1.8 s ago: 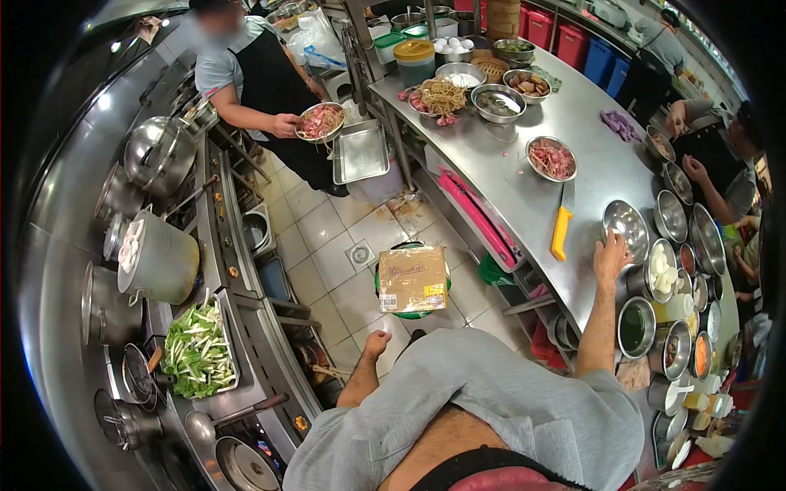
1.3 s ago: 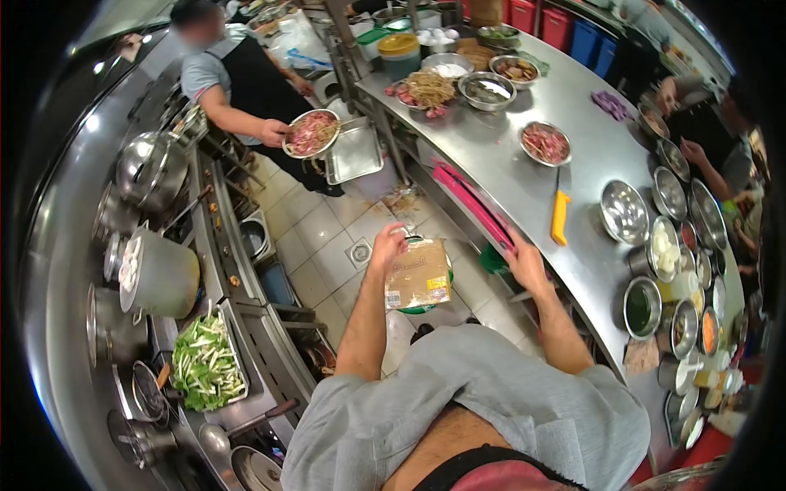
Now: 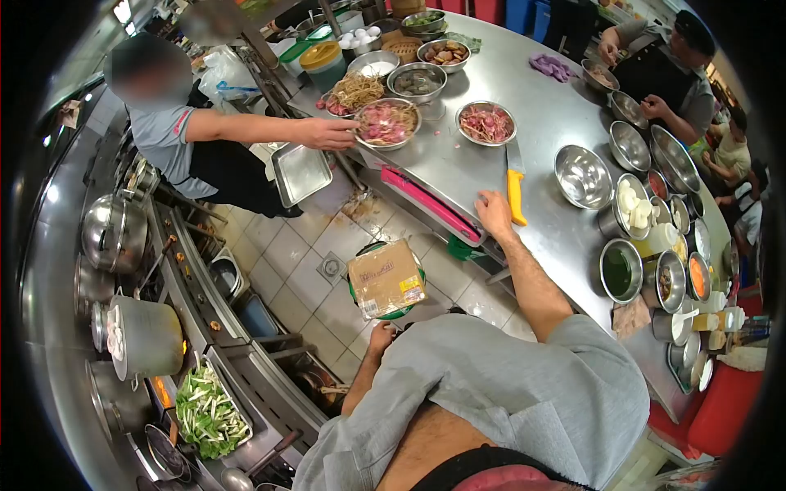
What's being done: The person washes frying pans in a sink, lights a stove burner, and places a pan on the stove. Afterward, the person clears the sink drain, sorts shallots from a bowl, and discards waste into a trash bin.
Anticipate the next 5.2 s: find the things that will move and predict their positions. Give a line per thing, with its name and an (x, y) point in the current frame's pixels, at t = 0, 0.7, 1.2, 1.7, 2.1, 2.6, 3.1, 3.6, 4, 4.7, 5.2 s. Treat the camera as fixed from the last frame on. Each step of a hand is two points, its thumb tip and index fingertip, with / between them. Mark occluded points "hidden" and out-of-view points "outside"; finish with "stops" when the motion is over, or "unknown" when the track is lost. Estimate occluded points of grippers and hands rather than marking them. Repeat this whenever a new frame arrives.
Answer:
steel bowl for shallot stems and peels: (386, 124) (386, 124) (424, 138) (490, 445) outside outside outside outside outside outside hidden
left hand: (391, 328)/(389, 321) (387, 370)/(379, 366) (423, 402)/(421, 400) (429, 420)/(418, 413) outside outside outside outside outside outside outside
right hand: (479, 199)/(482, 191) (413, 156)/(413, 140) (421, 156)/(424, 147) (468, 326)/(467, 324) (518, 476)/(513, 483) outside outside outside outside outside unknown

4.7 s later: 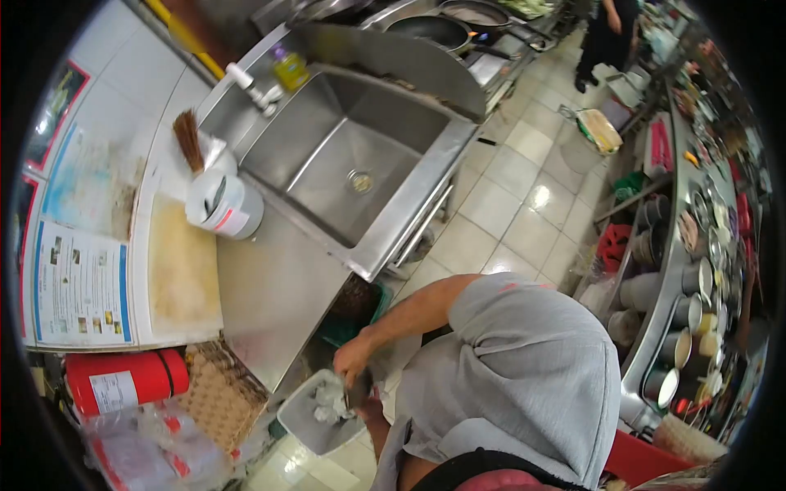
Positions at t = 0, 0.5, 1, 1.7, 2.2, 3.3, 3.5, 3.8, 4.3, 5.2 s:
steel bowl for shallot stems and peels: (357, 388) (351, 439) (477, 193) (575, 147) (609, 129) (663, 90) (676, 107) (684, 114) (684, 114) hidden
steel bowl for red shallot peels: (703, 151) (703, 151) (703, 151) (703, 151) (703, 151) (704, 152) (704, 153) (709, 141) (658, 100) (593, 119)
left hand: (356, 385)/(355, 376) (394, 372)/(396, 370) (443, 267)/(439, 269) (546, 142)/(553, 154) (604, 132)/(600, 128) (662, 86)/(660, 87) (676, 102)/(674, 101) (680, 105)/(677, 108) (647, 89)/(646, 89) (578, 129)/(576, 131)
right hand: (351, 387)/(348, 375) (362, 430)/(341, 410) (520, 219)/(516, 204) (585, 175)/(588, 165) (654, 141)/(655, 137) (704, 152)/(702, 154) (705, 155)/(705, 157) (709, 146)/(709, 149) (669, 111)/(671, 113) (617, 130)/(616, 124)

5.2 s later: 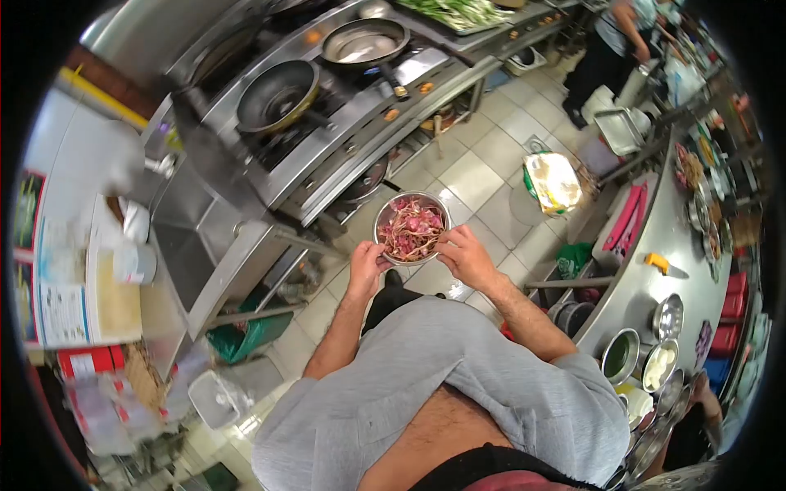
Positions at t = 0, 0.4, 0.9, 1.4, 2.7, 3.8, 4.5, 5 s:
steel bowl for red shallot peels: (411, 228) (279, 311) (209, 418) (202, 352) (208, 379) (191, 384) (183, 377) (181, 375)
left hand: (381, 242)/(381, 243) (281, 326)/(283, 325) (226, 432)/(229, 430) (241, 436)/(245, 435) (215, 390)/(220, 390) (198, 394)/(202, 397) (191, 386)/(194, 389) (186, 381)/(187, 382)
right hand: (443, 254)/(438, 247) (314, 316)/(307, 314) (224, 407)/(221, 411) (206, 344)/(210, 340) (219, 376)/(211, 373) (203, 376)/(201, 374) (191, 373)/(190, 372) (183, 354)/(183, 352)

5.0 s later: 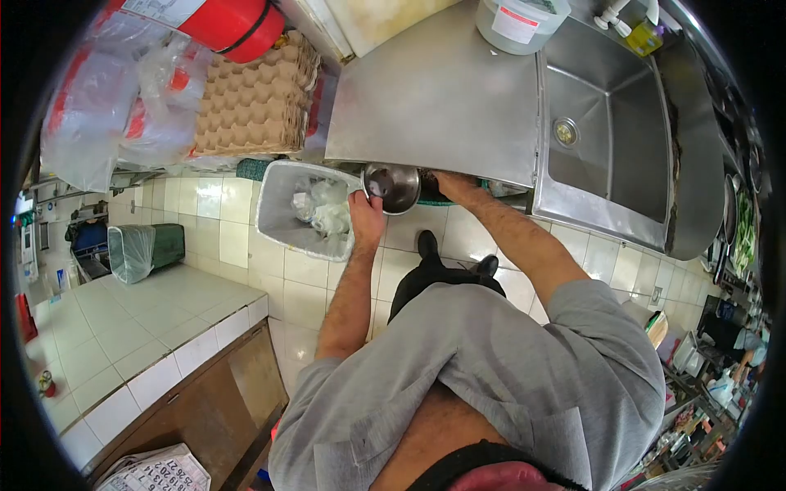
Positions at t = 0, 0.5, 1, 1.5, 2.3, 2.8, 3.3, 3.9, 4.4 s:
steel bowl for red shallot peels: (392, 187) (396, 190) (394, 194) (431, 236) (620, 358) (654, 354) (666, 359) (679, 363) (690, 384)
left hand: (375, 194)/(369, 194) (379, 197)/(373, 196) (376, 209)/(369, 211) (412, 242)/(411, 244) (620, 342)/(616, 342) (658, 342)/(655, 340) (671, 348)/(670, 346) (682, 356)/(681, 354) (695, 374)/(694, 372)
right hand: (433, 169)/(427, 161) (411, 204)/(403, 200) (436, 162)/(436, 146) (476, 235)/(468, 225) (602, 378)/(608, 371) (625, 385)/(629, 385) (633, 388)/(632, 389) (631, 402)/(634, 400) (670, 416)/(672, 417)

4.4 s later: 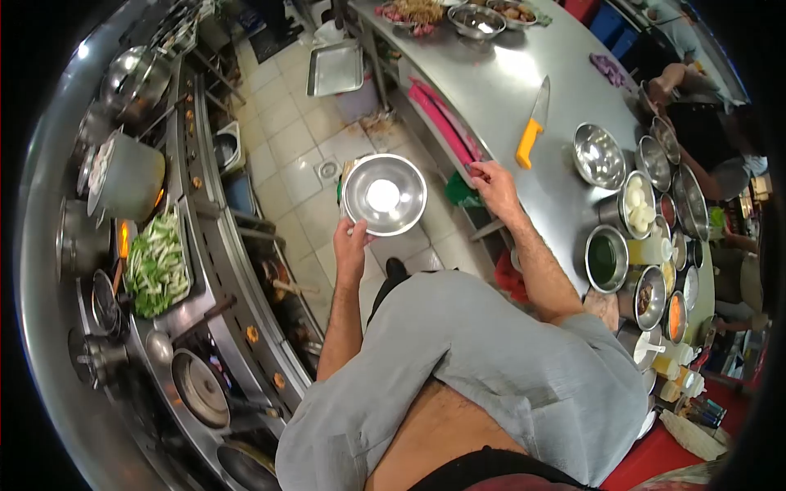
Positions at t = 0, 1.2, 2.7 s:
steel bowl for red shallot peels: (383, 194) (397, 152) (391, 167)
left hand: (361, 218)/(363, 221) (379, 164)/(380, 168) (369, 177)/(370, 179)
right hand: (476, 177)/(474, 163) (485, 93)/(484, 94) (499, 112)/(496, 107)

